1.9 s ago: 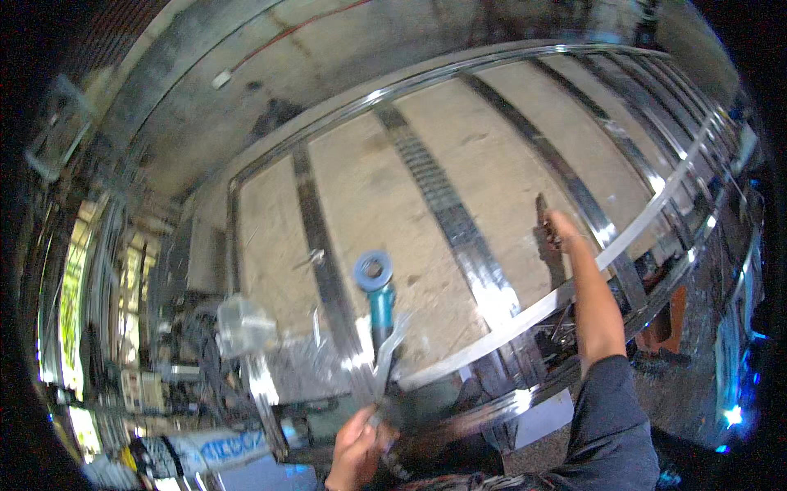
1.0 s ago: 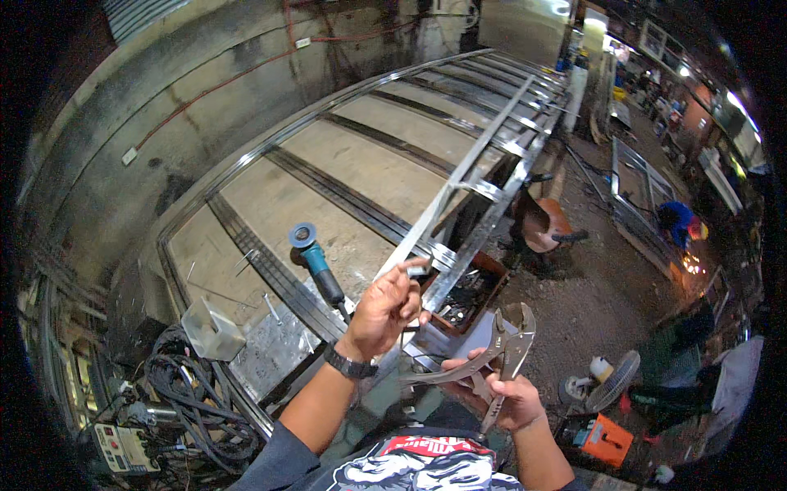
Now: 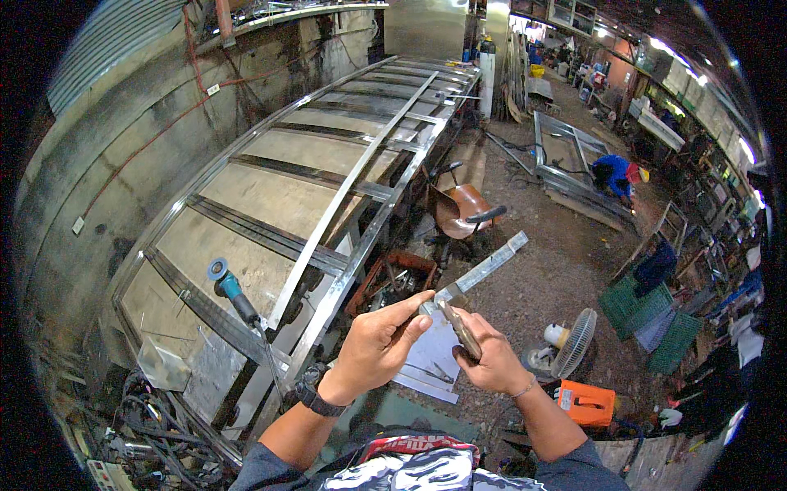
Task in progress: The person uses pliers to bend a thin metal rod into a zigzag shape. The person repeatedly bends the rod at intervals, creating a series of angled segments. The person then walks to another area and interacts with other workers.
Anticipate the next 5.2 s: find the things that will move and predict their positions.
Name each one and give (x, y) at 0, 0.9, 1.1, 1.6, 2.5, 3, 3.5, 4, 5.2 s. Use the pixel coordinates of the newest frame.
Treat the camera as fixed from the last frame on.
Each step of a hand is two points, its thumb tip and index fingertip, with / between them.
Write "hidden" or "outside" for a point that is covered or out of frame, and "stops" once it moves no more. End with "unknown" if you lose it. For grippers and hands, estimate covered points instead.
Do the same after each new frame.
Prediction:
silver locking pliers: (462, 331) (465, 361) (466, 373) (461, 381) (447, 370) (457, 370) (469, 365) (448, 370) (432, 404)
thin zigzag-bent metal strip: (384, 329) (395, 381) (392, 397) (389, 421) (382, 429) (398, 415) (410, 405) (384, 406) (352, 378)
left hand: (428, 322)/(430, 295) (434, 381)/(430, 365) (439, 401)/(434, 390) (433, 425)/(440, 406) (436, 403)/(431, 370) (433, 418)/(441, 384) (443, 404)/(431, 388) (410, 407)/(401, 386) (386, 368)/(376, 359)
right hand: (456, 353)/(451, 308) (450, 365)/(454, 354) (445, 378)/(458, 364) (439, 366)/(446, 366) (427, 356)/(433, 355) (431, 359)/(437, 360) (447, 355)/(449, 349) (431, 373)/(434, 351) (424, 388)/(395, 402)

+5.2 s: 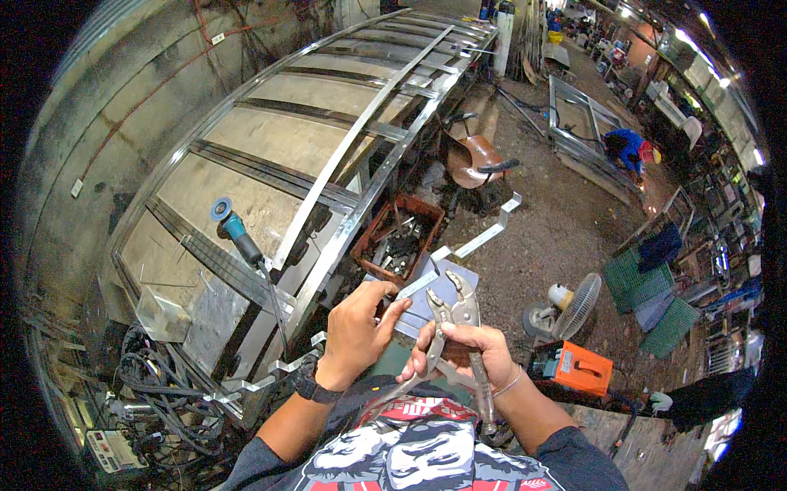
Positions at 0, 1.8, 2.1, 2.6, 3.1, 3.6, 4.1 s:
silver locking pliers: (457, 344) (440, 334) (431, 335) (460, 319) (464, 318) (463, 316) (460, 311)
thin zigzag-bent metal strip: (369, 314) (362, 295) (352, 274) (340, 270) (354, 275) (358, 278) (356, 284)
left hand: (407, 303)/(395, 293) (392, 289)/(383, 283) (381, 271)/(369, 254) (368, 271)/(352, 223) (376, 279)/(362, 236) (377, 280)/(363, 238) (375, 281)/(373, 248)
right hand: (449, 325)/(417, 341) (431, 308)/(395, 324) (429, 324)/(396, 343) (465, 305)/(434, 324) (462, 304)/(431, 327) (456, 302)/(429, 318) (448, 301)/(427, 316)

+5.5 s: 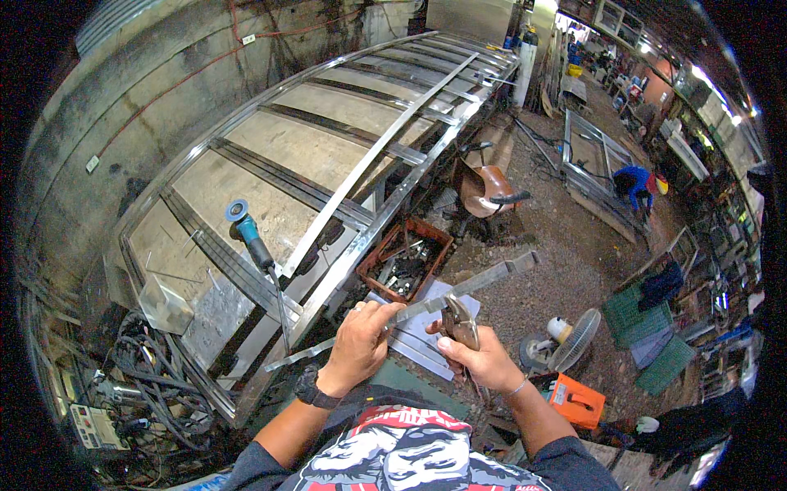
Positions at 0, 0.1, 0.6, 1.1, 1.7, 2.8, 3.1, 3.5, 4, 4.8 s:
silver locking pliers: (461, 331) (462, 335) (485, 375) (481, 374) (478, 386) (474, 381) (468, 392) (468, 398) (468, 402) (458, 390)
thin zigzag-bent metal strip: (381, 324) (383, 328) (407, 367) (410, 366) (410, 367) (405, 369) (402, 372) (400, 373) (398, 376) (393, 368)
left hand: (390, 330)/(402, 305) (399, 340)/(409, 311) (444, 377)/(450, 360) (443, 377)/(447, 365) (436, 383)/(454, 367) (438, 382)/(444, 368) (422, 394)/(440, 373) (425, 396)/(440, 380) (426, 400)/(440, 382) (419, 386)/(433, 373)
right hand: (440, 342)/(429, 339) (440, 351)/(432, 343) (462, 388)/(455, 368) (456, 386)/(449, 355) (456, 396)/(448, 364) (445, 390)/(437, 372) (442, 407)/(424, 390) (430, 406)/(420, 397) (435, 425)/(415, 402) (432, 397)/(422, 384)

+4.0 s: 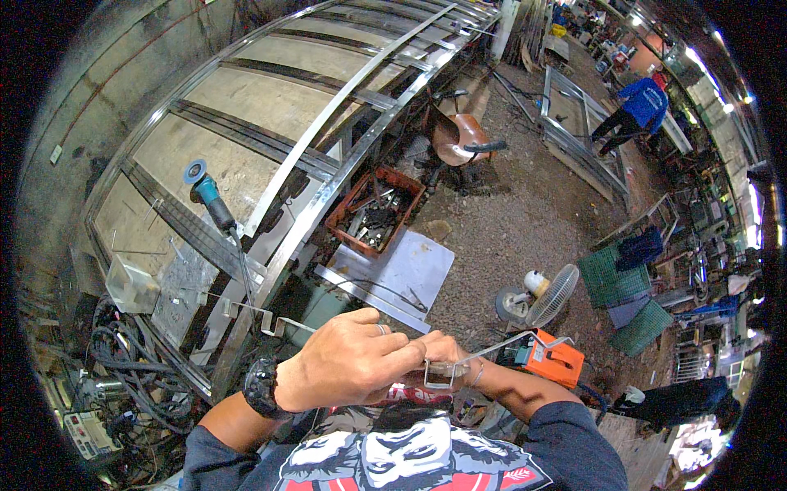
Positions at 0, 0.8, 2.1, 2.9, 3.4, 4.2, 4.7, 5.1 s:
silver locking pliers: (446, 369) (435, 358) (435, 349) (436, 342) (436, 343) (435, 347) (438, 348) (435, 358)
thin zigzag-bent metal strip: (366, 345) (360, 336) (359, 330) (353, 324) (353, 321) (350, 322) (353, 325) (353, 334)
left hand: (399, 373)/(414, 354) (390, 357)/(405, 343) (388, 348)/(403, 334) (389, 342)/(396, 326) (390, 336)/(396, 324) (388, 338)/(397, 323) (385, 343)/(399, 329) (380, 358)/(395, 341)
right hand: (412, 395)/(389, 371) (406, 366)/(395, 352) (410, 363)/(396, 343) (414, 359)/(392, 333) (411, 364)/(411, 350) (411, 365)/(407, 354) (415, 367)/(401, 345) (412, 383)/(400, 370)

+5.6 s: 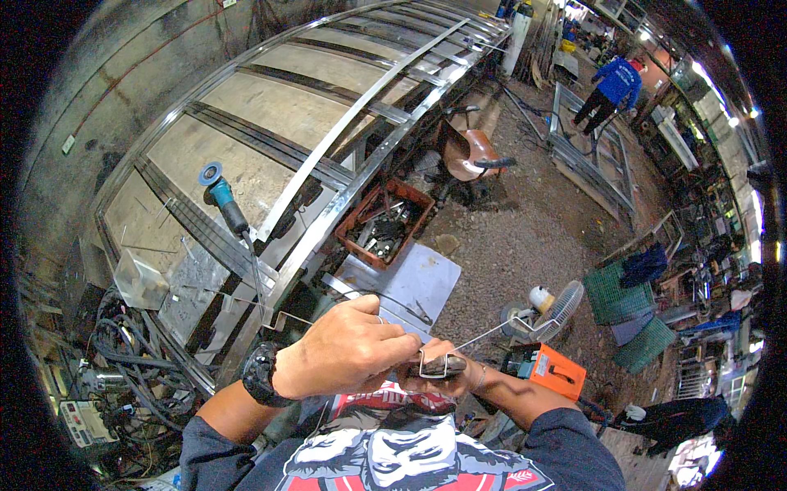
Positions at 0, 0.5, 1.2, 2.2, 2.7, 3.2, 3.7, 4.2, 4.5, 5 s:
silver locking pliers: (441, 366) (439, 367) (436, 342) (472, 323) (449, 332) (444, 324) (456, 308) (426, 309) (426, 309) (446, 332)
thin zigzag-bent metal strip: (365, 339) (364, 339) (360, 328) (346, 313) (316, 274) (309, 258) (339, 297) (350, 309) (350, 317) (359, 346)
left hand: (396, 362)/(408, 350) (393, 365)/(403, 354) (397, 344)/(402, 328) (358, 287)/(369, 313) (275, 213)/(323, 269) (282, 188)/(331, 239) (372, 275)/(392, 264) (389, 302)/(394, 273) (394, 317)/(397, 271) (428, 367)/(402, 338)
right hand: (416, 390)/(410, 381) (411, 393)/(409, 384) (420, 366)/(403, 334) (473, 313)/(452, 294) (441, 323)/(432, 326) (439, 322)/(426, 317) (432, 344)/(418, 307) (427, 334)/(407, 287) (427, 333)/(411, 285) (429, 345)/(425, 322)

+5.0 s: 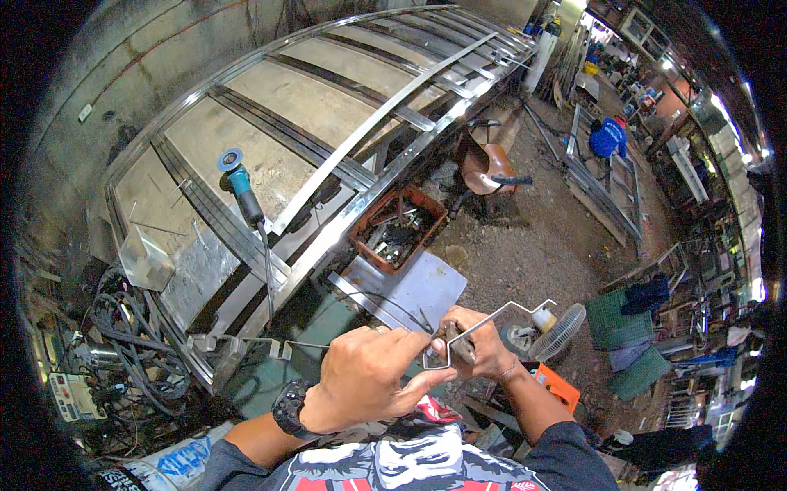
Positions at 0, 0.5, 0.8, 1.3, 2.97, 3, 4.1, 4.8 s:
silver locking pliers: (460, 344) (459, 341) (460, 337) (455, 337) (448, 324) (448, 323) (440, 343) (457, 328)
thin zigzag-bent metal strip: (375, 351) (380, 350) (378, 349) (375, 347) (369, 337) (369, 336) (376, 342) (381, 337)
left hand: (446, 378)/(424, 348) (448, 377)/(427, 348) (445, 373)/(424, 345) (442, 370)/(422, 340) (435, 358)/(418, 327) (435, 359)/(419, 328) (439, 371)/(427, 343) (435, 365)/(429, 333)
right hand: (442, 355)/(441, 332) (443, 357)/(437, 330) (440, 352)/(435, 328) (434, 342)/(438, 328) (430, 308)/(437, 304) (432, 307)/(438, 303) (421, 331)/(423, 325) (435, 314)/(442, 308)

